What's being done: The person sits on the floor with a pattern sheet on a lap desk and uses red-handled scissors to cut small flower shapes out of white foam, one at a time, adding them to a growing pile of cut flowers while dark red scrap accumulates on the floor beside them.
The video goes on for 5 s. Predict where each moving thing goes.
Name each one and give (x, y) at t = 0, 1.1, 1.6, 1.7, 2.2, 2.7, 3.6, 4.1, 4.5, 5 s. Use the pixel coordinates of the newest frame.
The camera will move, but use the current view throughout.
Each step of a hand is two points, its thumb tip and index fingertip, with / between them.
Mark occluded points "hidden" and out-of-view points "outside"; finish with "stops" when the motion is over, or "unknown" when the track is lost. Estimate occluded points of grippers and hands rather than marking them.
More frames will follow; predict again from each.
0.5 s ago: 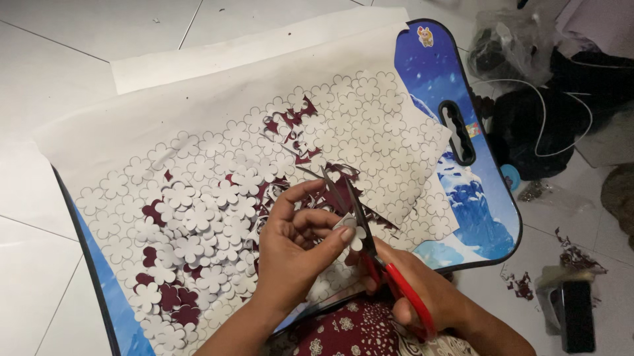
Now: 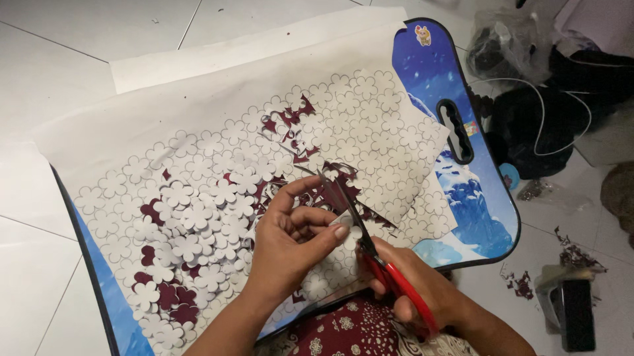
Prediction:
small white foam flower: (346, 224) (331, 221) (338, 228) (340, 230) (341, 231) (337, 224) (344, 228) (341, 222) (342, 220) (353, 226)
left hand: (339, 229)/(319, 182) (325, 219)/(305, 171) (343, 236)/(319, 181) (348, 238)/(321, 181) (348, 242)/(327, 180) (339, 233)/(315, 173) (348, 242)/(321, 177) (340, 233)/(310, 167) (337, 224)/(308, 165) (350, 236)/(333, 197)
right hand: (407, 300)/(360, 268) (423, 308)/(392, 288) (411, 311)/(362, 269) (411, 309)/(364, 267) (413, 315)/(376, 274) (418, 319)/(392, 283) (419, 323)/(392, 283) (419, 320)/(396, 282) (413, 316)/(395, 284) (415, 302)/(355, 259)

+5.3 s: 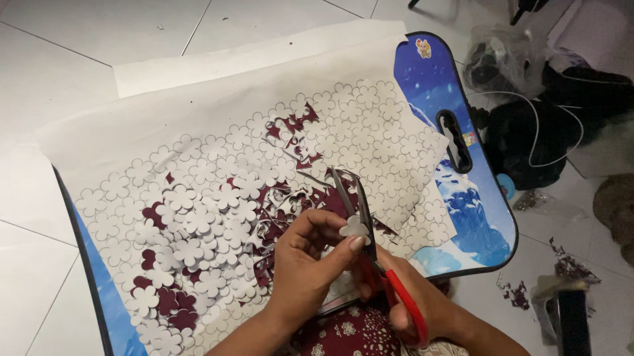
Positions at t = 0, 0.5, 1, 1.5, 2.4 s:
small white foam flower: (355, 230) (355, 232) (359, 244) (360, 247) (335, 236)
left hand: (356, 241)/(345, 228) (358, 243)/(347, 232) (354, 246)/(349, 232) (352, 249)/(350, 232) (334, 237)/(324, 229)
right hand: (411, 310)/(348, 253) (407, 307)/(346, 254) (405, 317)/(359, 238) (419, 317)/(359, 274) (416, 322)/(385, 297)

